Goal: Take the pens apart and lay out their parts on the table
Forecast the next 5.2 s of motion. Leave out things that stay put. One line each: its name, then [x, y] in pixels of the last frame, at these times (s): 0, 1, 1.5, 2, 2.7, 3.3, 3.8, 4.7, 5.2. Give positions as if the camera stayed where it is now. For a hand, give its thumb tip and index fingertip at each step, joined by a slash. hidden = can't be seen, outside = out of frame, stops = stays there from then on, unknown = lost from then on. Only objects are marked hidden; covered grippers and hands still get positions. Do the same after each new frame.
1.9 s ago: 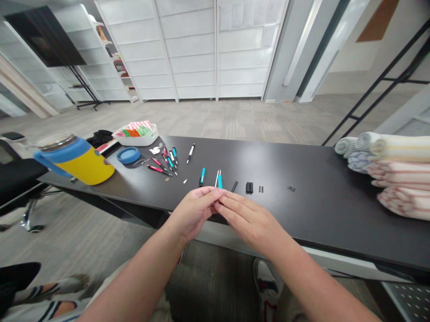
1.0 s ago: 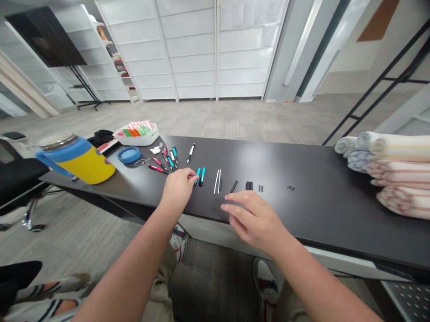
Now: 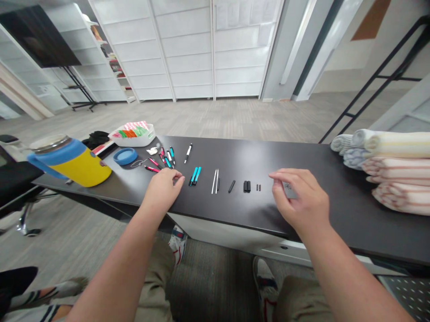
small white pen part: hidden hidden hidden [270, 176] hidden hidden hidden [268, 184] [268, 184]
red pen with black grip: [153, 169] [153, 169] [153, 169] [153, 169] [153, 169] [161, 173] [161, 174] [221, 189] [154, 176]
left hand: [183, 178]/[182, 179] [178, 182]/[183, 182] [230, 202]/[225, 194] [227, 193]/[221, 192] [207, 182]/[201, 183] [157, 172]/[161, 170] [159, 177]/[162, 176] [211, 194]/[219, 188] [155, 176]/[159, 176]
right hand: [277, 184]/[271, 179] [239, 208]/[230, 205] [234, 204]/[228, 201] [268, 181]/[267, 181] [272, 184]/[272, 185] [267, 184]/[265, 178] [267, 184]/[264, 180] [240, 200]/[250, 212] [238, 202]/[249, 214]

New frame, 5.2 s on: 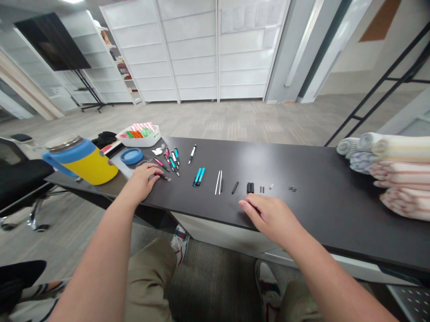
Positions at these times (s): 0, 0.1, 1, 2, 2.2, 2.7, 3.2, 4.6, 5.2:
teal pen: [173, 164] [173, 164] hidden [229, 201] [230, 204] [234, 214] [235, 214] [235, 227] [226, 217]
black rubber pen grip: hidden hidden hidden [237, 199] [238, 207] [240, 214] [241, 214] [242, 227] [235, 217]
small metal pen tip: hidden hidden hidden [246, 199] [247, 210] hidden hidden hidden [246, 216]
left hand: [159, 176]/[163, 175] [158, 175]/[164, 174] [180, 170]/[184, 169] [228, 204]/[233, 203] [224, 209]/[228, 206] [232, 220]/[223, 216] [232, 220]/[226, 219] [235, 232]/[225, 240] [227, 222]/[221, 232]
right hand: [242, 203]/[252, 216] [241, 204]/[251, 216] [240, 205]/[250, 217] [241, 208]/[244, 209] [240, 214]/[243, 213] [241, 216]/[245, 224] [245, 218]/[247, 223] [240, 233]/[249, 237] [248, 224]/[244, 218]

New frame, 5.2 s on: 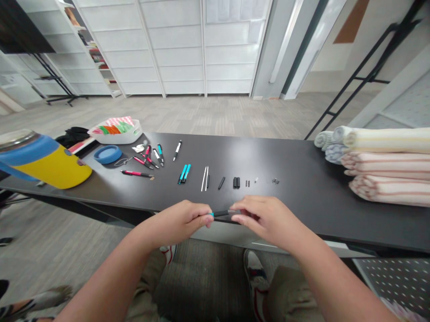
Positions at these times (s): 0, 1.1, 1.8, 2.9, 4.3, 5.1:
teal pen: [212, 215] [215, 206] [225, 214] [221, 212] [222, 217] [227, 219]
black rubber pen grip: [221, 214] [226, 205] [232, 212] [228, 212] [229, 217] hidden
small metal pen tip: [232, 212] [235, 204] hidden [240, 213] [243, 218] hidden
left hand: [213, 219]/[207, 230] [215, 213]/[219, 207] [219, 218]/[216, 221] [221, 219]/[213, 218] [223, 224]/[211, 222] [228, 227]/[219, 226]
right hand: [234, 220]/[231, 214] [239, 213]/[239, 216] [228, 217]/[230, 223] [231, 217]/[229, 218] [232, 221]/[236, 227] [228, 222]/[238, 229]

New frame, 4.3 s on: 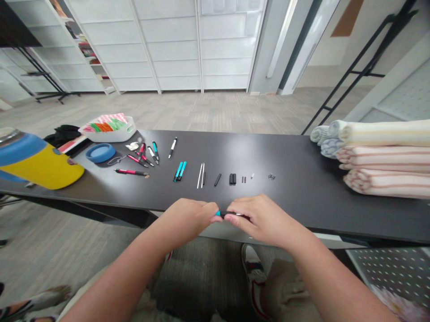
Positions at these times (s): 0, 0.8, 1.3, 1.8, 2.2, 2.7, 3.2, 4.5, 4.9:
left hand: [219, 221]/[207, 219] [224, 224]/[215, 223] [220, 222]/[209, 220] [219, 221]/[207, 219] [216, 220]/[205, 219] [214, 220]/[203, 220] [212, 218]/[204, 220] [216, 227]/[205, 231] [214, 226]/[203, 231]
right hand: [227, 217]/[232, 223] [223, 219]/[234, 225] [224, 218]/[228, 222] [226, 218]/[230, 221] [228, 218]/[229, 221] [229, 219]/[231, 222] [232, 219]/[232, 216] [227, 227]/[235, 231] [228, 227]/[235, 231]

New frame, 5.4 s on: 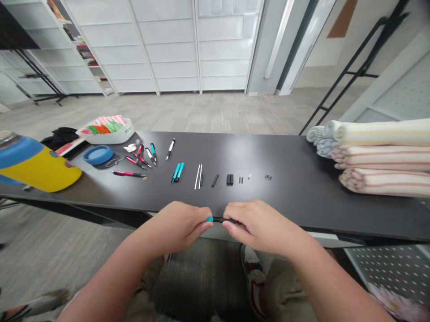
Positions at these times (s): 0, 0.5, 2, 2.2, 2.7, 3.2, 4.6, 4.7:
teal pen: [210, 219] [222, 220] [208, 231] [207, 232] [205, 234] [204, 235] [201, 239] [201, 239]
black rubber pen grip: [218, 219] hidden [216, 232] [216, 232] [215, 234] [214, 235] [215, 241] [216, 241]
left hand: [210, 225]/[202, 229] [213, 229]/[213, 234] [211, 238]/[200, 249] [209, 239]/[198, 250] [207, 242]/[196, 252] [206, 243]/[194, 252] [202, 246]/[190, 258] [202, 246]/[189, 259]
right hand: [227, 226]/[235, 230] [222, 228]/[233, 234] [222, 237]/[237, 244] [222, 239]/[237, 245] [224, 241]/[238, 249] [224, 241]/[239, 250] [227, 248]/[246, 259] [227, 249]/[247, 260]

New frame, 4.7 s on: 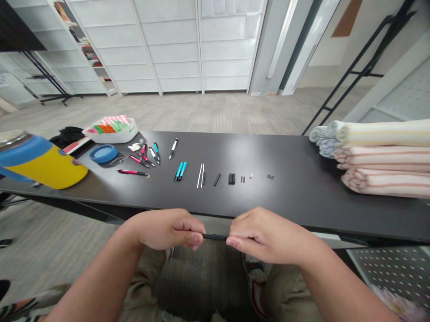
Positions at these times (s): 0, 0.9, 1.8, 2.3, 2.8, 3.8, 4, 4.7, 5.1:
teal pen: [203, 235] [186, 195] [199, 180] [201, 181] [202, 181] [216, 199] [215, 198] [211, 192] [209, 190]
black rubber pen grip: [218, 237] [253, 179] [228, 178] [222, 181] [226, 178] stops
small metal pen tip: hidden [193, 188] [203, 170] [205, 170] [205, 170] [224, 198] [224, 196] [244, 179] [281, 177]
left hand: [204, 242]/[192, 254] [183, 201]/[182, 215] [204, 183]/[206, 192] [206, 183]/[207, 192] [207, 183]/[207, 193] [215, 205]/[211, 208] [213, 202]/[208, 204] [211, 197]/[210, 197] [210, 194]/[208, 192]
right hand: [229, 245]/[248, 256] [254, 188]/[260, 200] [226, 182]/[233, 189] [226, 186]/[231, 178] [226, 184]/[226, 175] [226, 196]/[228, 206] [224, 200]/[222, 196] [246, 182]/[247, 181] [283, 176]/[283, 177]

